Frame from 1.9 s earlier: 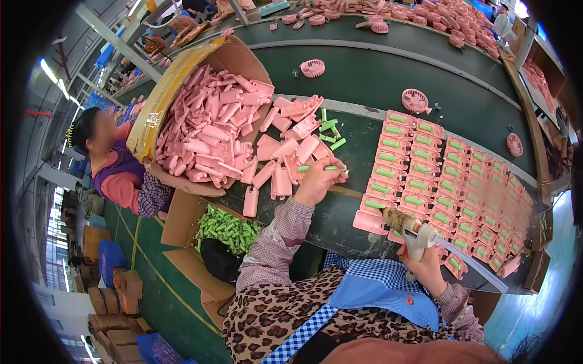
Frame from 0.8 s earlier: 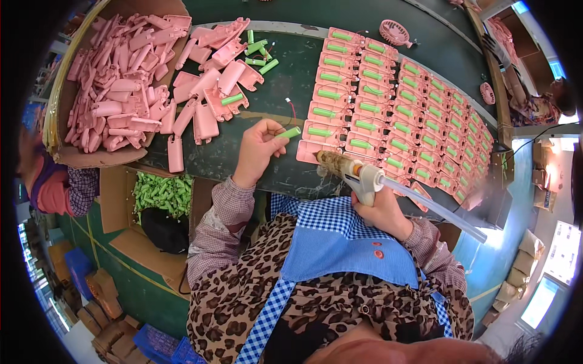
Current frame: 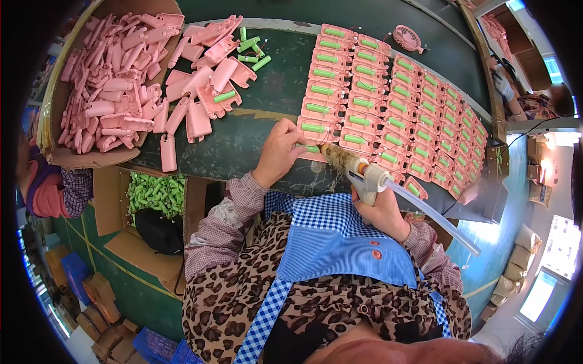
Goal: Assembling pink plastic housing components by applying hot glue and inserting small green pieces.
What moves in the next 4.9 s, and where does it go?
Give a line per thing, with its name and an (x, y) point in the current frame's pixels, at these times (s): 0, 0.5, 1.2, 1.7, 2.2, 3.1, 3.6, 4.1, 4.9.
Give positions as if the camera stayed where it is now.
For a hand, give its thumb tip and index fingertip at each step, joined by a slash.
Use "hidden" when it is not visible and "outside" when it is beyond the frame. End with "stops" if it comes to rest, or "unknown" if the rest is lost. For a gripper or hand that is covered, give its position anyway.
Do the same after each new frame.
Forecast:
hot glue gun: (363, 173) (364, 176) (466, 157) (497, 198) (507, 215) (504, 211) stops
row of pink housings with batteries: (478, 153) (478, 153) (478, 153) (478, 153) (478, 153) (478, 153) (470, 162) (470, 173) (459, 243)
left hand: (302, 150)/(302, 143) (303, 149)/(301, 142) (276, 129)/(275, 125) (268, 126)/(269, 124) (270, 107)/(271, 108) (472, 132)/(475, 123) (473, 144)/(475, 133) (478, 172)/(469, 161) (464, 241)/(462, 221)
right hand: (357, 205)/(354, 193) (357, 205)/(359, 186) (452, 180)/(456, 160) (554, 223)/(556, 216) (502, 222)/(501, 221) (464, 199)/(476, 198) (461, 194)/(472, 200) (472, 180)/(475, 181) (456, 245)/(459, 235)

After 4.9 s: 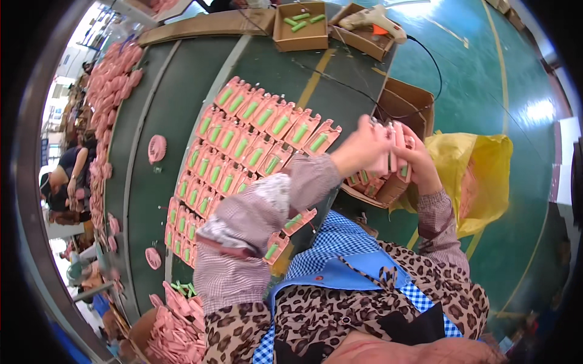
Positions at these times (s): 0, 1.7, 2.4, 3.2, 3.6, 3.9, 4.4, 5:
row of pink housings with batteries: (275, 116) (382, 151) hidden hidden hidden hidden hidden hidden
row of pink housings with batteries: (248, 147) (248, 147) (258, 142) (369, 143) (370, 149) hidden hidden hidden
row of pink housings with batteries: (223, 177) (223, 177) (223, 177) (223, 177) (223, 177) (223, 177) (247, 173) (372, 153)
left hand: (389, 141)/(368, 122) (381, 150)/(368, 129) (231, 115)/(214, 101) (356, 139)/(350, 118) (257, 124)/(250, 111) (213, 146)/(193, 133) (228, 141)/(224, 142) (354, 140)/(340, 125)
right hand: (395, 148)/(393, 122) (392, 150)/(388, 137) (295, 172)/(296, 153) (370, 149)/(367, 137) (369, 154)/(370, 148) (330, 223)/(322, 212) (262, 185)/(265, 169) (380, 153)/(376, 145)

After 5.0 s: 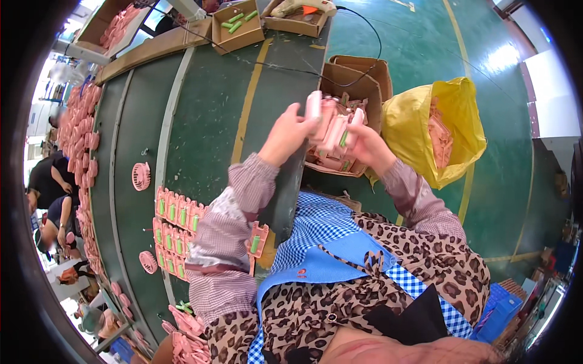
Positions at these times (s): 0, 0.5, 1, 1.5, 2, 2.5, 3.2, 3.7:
row of pink housings with batteries: (333, 126) (321, 127) hidden hidden hidden hidden hidden hidden
row of pink housings with batteries: (182, 213) (182, 213) (182, 213) (194, 214) (258, 158) (350, 102) hidden hidden
row of pink housings with batteries: (173, 241) (173, 241) (173, 241) (173, 241) (173, 241) (173, 241) (173, 241) (197, 252)
left hand: (312, 118)/(295, 107) (173, 175)/(164, 167) (180, 187)/(157, 183) (193, 182)/(186, 180) (254, 143)/(246, 129) (266, 130)/(246, 108) (165, 239)/(153, 237) (171, 252)/(159, 250)
right hand: (346, 125)/(339, 118) (322, 114)/(320, 109) (284, 230)/(278, 224) (216, 215)/(209, 209) (289, 153)/(278, 150) (352, 99)/(348, 97) (283, 256)/(270, 257) (281, 255)/(266, 255)

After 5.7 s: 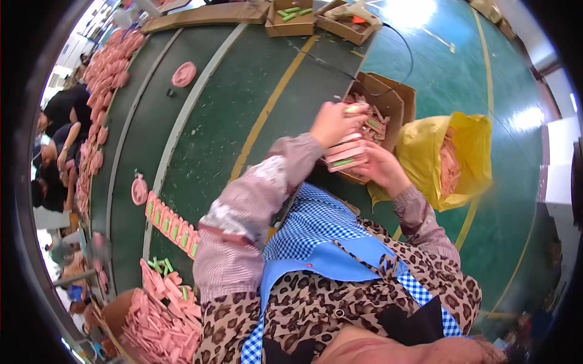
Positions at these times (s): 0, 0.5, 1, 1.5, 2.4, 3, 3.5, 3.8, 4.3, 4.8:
row of pink housings with batteries: (173, 227) (173, 227) (177, 242) (179, 223) (270, 85) (261, 89) stops
bunch of green batteries: (161, 267) (161, 267) (161, 267) (161, 267) (161, 267) (161, 267) (160, 262) (164, 256) (175, 243) (190, 238)
left hand: (348, 120)/(347, 119) (152, 189)/(149, 180) (147, 208)/(143, 204) (161, 184)/(156, 181) (256, 61)/(240, 54) (192, 249)/(174, 255) (214, 299)/(197, 318) (215, 295)/(196, 312) (197, 289)/(181, 292) (186, 282)/(180, 284)
right hand: (361, 149)/(351, 143) (322, 174)/(316, 159) (236, 281)/(222, 278) (230, 265)/(220, 256) (311, 151)/(286, 134) (283, 201)/(247, 205) (184, 259)/(159, 270) (179, 260)/(161, 264) (185, 245)/(174, 247) (203, 245)/(190, 246)

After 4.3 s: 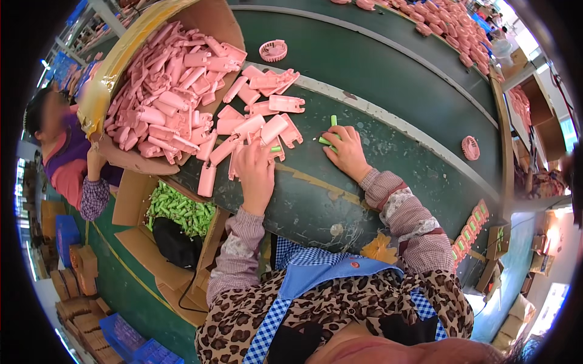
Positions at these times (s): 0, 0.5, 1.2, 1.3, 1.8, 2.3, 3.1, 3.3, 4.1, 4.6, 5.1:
bunch of green batteries: (330, 136) (344, 160) (333, 198) (341, 199) stops
pile of empty pink housings: (257, 118) (257, 118) (257, 118) (257, 118) (255, 121) (264, 114) (323, 126) (346, 138) (375, 171) (374, 161) (377, 162)
pink plastic housing: hidden hidden hidden hidden hidden hidden hidden hidden (462, 179) (437, 148) (436, 161)
left hand: (271, 165)/(267, 145) (279, 150)/(278, 143) (313, 178)/(315, 161) (288, 171)/(277, 146) (247, 178)/(214, 151) (265, 171)/(231, 143) (312, 169)/(314, 135) (327, 172)/(340, 141) (347, 170)/(374, 145) (412, 187)/(429, 182) (405, 208)/(421, 204)
right hand: (329, 150)/(327, 136) (337, 178)/(337, 165) (342, 220)/(335, 201) (350, 214)/(346, 193) (293, 101)/(292, 77) (250, 100)/(249, 78) (315, 126)/(309, 98) (345, 129)/(343, 107) (451, 176)/(464, 166) (424, 159)/(437, 137) (424, 187)/(431, 181)

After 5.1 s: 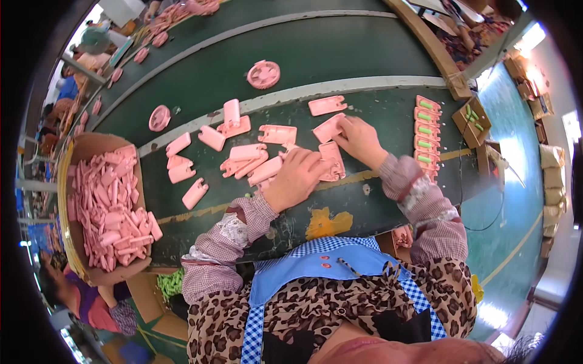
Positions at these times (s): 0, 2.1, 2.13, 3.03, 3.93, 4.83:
pink plastic housing: (332, 161) (345, 172) (343, 169) (342, 161) stops
pink plastic housing: (299, 159) (299, 159) (299, 159) (319, 163) (351, 183) (351, 183)
pink plastic housing: hidden hidden hidden hidden (308, 182) (371, 194)
pink plastic housing: hidden hidden hidden hidden (299, 202) (292, 218)
left hand: (317, 177)/(329, 163) (308, 200)/(310, 183) (306, 200)/(309, 183) (294, 190)/(295, 176) (299, 171)/(299, 161) (285, 197)/(289, 191)
right hand: (335, 138)/(336, 127) (356, 162)/(358, 155) (355, 158)/(357, 152) (316, 163)/(319, 150) (317, 185)/(314, 174) (381, 187)/(380, 183)

